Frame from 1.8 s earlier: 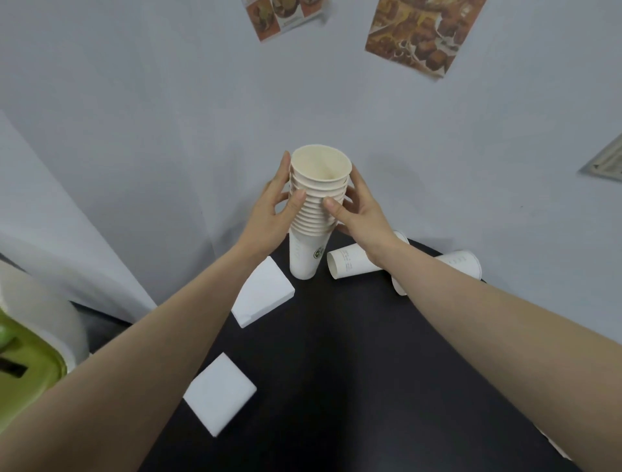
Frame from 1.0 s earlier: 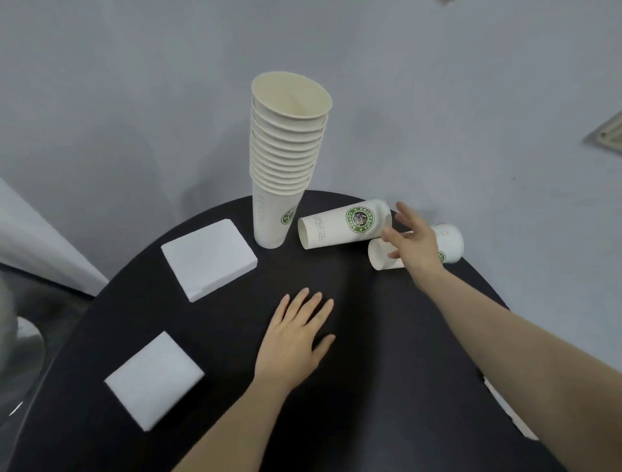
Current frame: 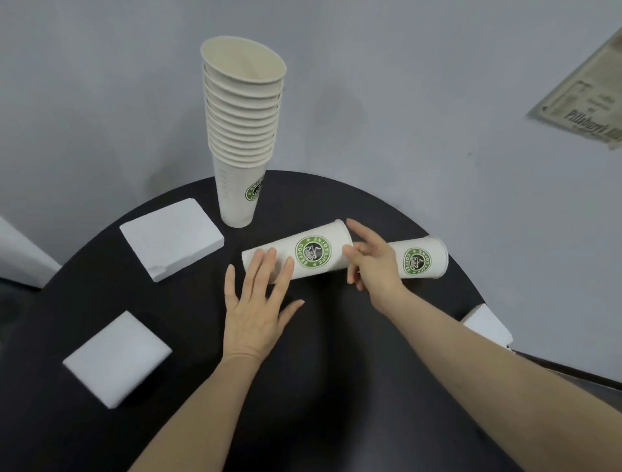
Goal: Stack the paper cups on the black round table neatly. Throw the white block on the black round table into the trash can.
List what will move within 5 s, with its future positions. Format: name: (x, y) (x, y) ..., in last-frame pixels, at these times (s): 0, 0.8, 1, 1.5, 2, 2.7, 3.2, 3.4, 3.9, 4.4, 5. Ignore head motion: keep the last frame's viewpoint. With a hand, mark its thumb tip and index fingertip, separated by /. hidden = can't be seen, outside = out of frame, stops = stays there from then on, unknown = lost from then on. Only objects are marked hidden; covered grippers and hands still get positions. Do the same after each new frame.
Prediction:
white paper cup with green logo: (297, 253) (300, 285) (298, 285) (296, 284) (294, 283) (293, 323) (187, 220) (135, 45) outside outside (234, 63)
white paper cup with green logo: (408, 260) (407, 310) (412, 284) (367, 280) (349, 275) (312, 243) (236, 72) outside outside outside (246, 39)
left hand: (296, 297)/(283, 254) (278, 305)/(282, 264) (278, 304)/(283, 265) (296, 301)/(285, 263) (297, 298)/(283, 261) (326, 300)/(267, 225) (226, 181)/(113, 6) (179, 15)/outside outside (238, 17)/outside (174, 127)/(137, 17)
right hand: (346, 249)/(348, 221) (439, 302)/(448, 280) (451, 291)/(456, 266) (399, 285)/(404, 250) (345, 283)/(353, 254) (331, 278)/(367, 227) (256, 195)/(313, 64) (217, 66)/outside outside (253, 30)/outside (274, 133)/(320, 55)

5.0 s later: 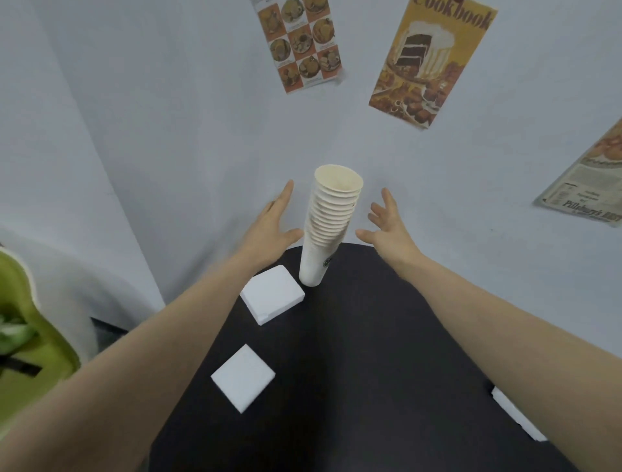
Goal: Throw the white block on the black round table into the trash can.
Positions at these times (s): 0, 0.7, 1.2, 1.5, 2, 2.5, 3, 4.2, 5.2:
small white foam block: (243, 378) (243, 378) (248, 379) (223, 369) (228, 368) (230, 368) (230, 364) outside outside
thick white foam block: (272, 294) (272, 294) (272, 294) (272, 294) (265, 293) (286, 316) (394, 454) outside hidden
left hand: (299, 230)/(288, 179) (262, 404)/(263, 358) (260, 399)/(251, 365) (238, 387)/(222, 357) (241, 383)/(224, 355) (243, 387)/(227, 354) (250, 392)/(242, 363) outside outside
right hand: (357, 233)/(382, 189) (312, 465)/(314, 397) outside/(313, 400) (297, 434)/(306, 372) (254, 318)/(272, 278) (273, 343)/(290, 305) outside/(402, 444) outside outside

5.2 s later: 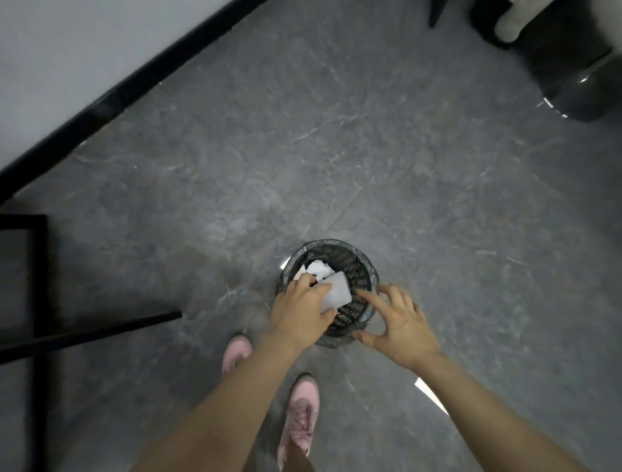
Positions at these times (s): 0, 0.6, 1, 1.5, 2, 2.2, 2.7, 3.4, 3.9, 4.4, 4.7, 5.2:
small white foam block: hidden hidden hidden hidden hidden hidden hidden hidden hidden (96, 455) (302, 327) (312, 297)
notched white foam block: outside outside outside outside outside outside outside outside outside (387, 365) (397, 350) (349, 303)

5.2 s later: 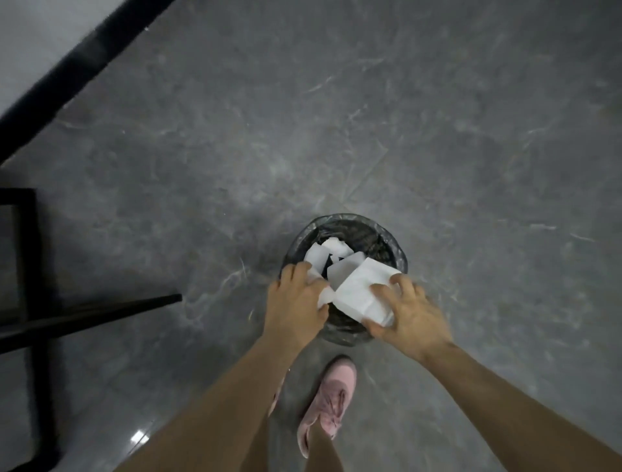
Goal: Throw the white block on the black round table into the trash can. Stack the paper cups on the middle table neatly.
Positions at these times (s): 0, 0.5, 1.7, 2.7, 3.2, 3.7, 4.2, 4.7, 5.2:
notched white foam block: (368, 292) (343, 280) (343, 280) hidden hidden hidden hidden hidden hidden
right hand: (363, 319)/(371, 283) (353, 311)/(366, 277) unknown

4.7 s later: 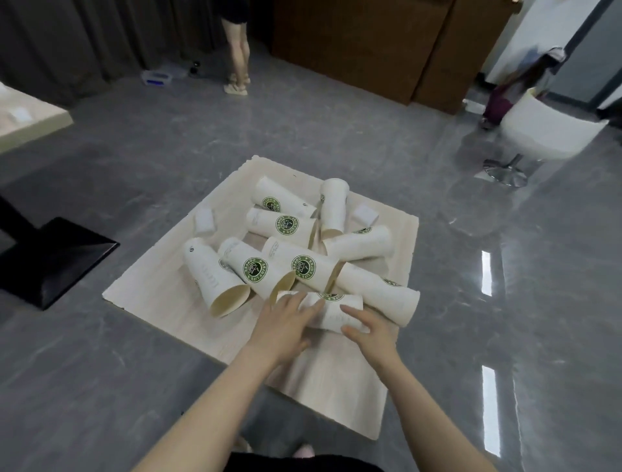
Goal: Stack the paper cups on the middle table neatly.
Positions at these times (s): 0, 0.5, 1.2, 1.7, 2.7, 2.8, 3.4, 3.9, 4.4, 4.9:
white paper cup with green logo: (323, 310) (320, 323) (298, 338) (291, 340) (289, 340) (285, 342) (246, 349) (234, 340) (258, 342) (263, 347)
white paper cup with green logo: (379, 292) (379, 292) (378, 292) (399, 311) (340, 320) (336, 323) (295, 314) (283, 308) (307, 315) (311, 322)
white paper cup with green logo: (301, 265) (301, 265) (301, 265) (301, 265) (301, 265) (301, 265) (301, 264) (313, 271) (355, 287) (333, 309)
left hand: (311, 335)/(324, 291) (344, 338)/(351, 284) (333, 340)/(327, 283) (326, 344)/(324, 287) (338, 344)/(328, 286) (339, 345)/(327, 285) (302, 330)/(279, 272) (290, 322)/(266, 265) (314, 329)/(295, 271) (326, 344)/(309, 278)
right hand: (342, 329)/(339, 306) (357, 313)/(352, 290) (399, 316)/(404, 293) (440, 320)/(441, 297) (342, 322)/(338, 295) (338, 322)/(331, 295) (323, 280)/(321, 262) (334, 280)/(331, 264) (391, 284)/(393, 265) (362, 307)/(356, 278)

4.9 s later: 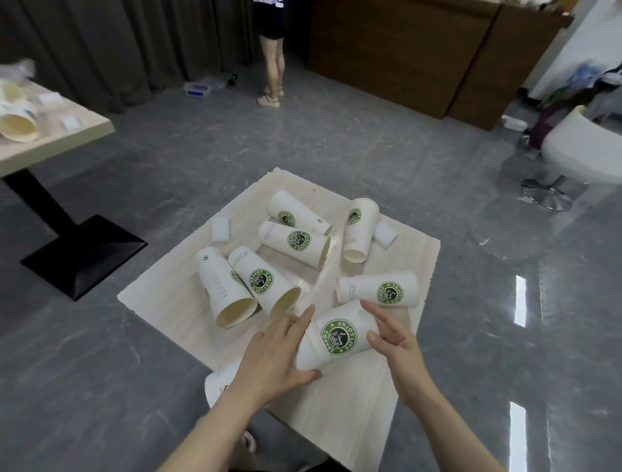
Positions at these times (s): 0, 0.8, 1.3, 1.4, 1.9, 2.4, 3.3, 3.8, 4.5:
white paper cup with green logo: (260, 368) (254, 363) (258, 362) (260, 363) (250, 374) (231, 388) (89, 359) (100, 339) (70, 331)
white paper cup with green logo: (313, 346) (312, 337) (315, 339) (316, 340) (306, 344) (291, 352) (157, 328) (165, 315) (137, 304)
white paper cup with green logo: (337, 335) (322, 333) (327, 335) (328, 336) (315, 339) (301, 344) (166, 323) (174, 312) (144, 298)
white paper cup with green logo: (378, 289) (375, 310) (376, 316) (376, 313) (364, 314) (308, 336) (150, 312) (160, 301) (118, 282)
white paper cup with green logo: (263, 280) (263, 280) (263, 280) (263, 280) (263, 280) (263, 280) (258, 276) (282, 290) (171, 272)
left hand: (323, 374)/(312, 301) (322, 362)/(311, 291) (326, 361)/(315, 292) (328, 365)/(316, 294) (321, 372)/(307, 298) (311, 380)/(294, 301) (181, 346)/(165, 274) (183, 338)/(180, 267) (162, 325)/(157, 248)
right hand: (366, 337)/(362, 305) (381, 318)/(389, 295) (403, 332)/(399, 309) (403, 328)/(403, 302) (399, 314)/(400, 287) (317, 341)/(310, 317) (270, 298)/(270, 281) (321, 305)/(323, 281) (201, 273)/(191, 248)

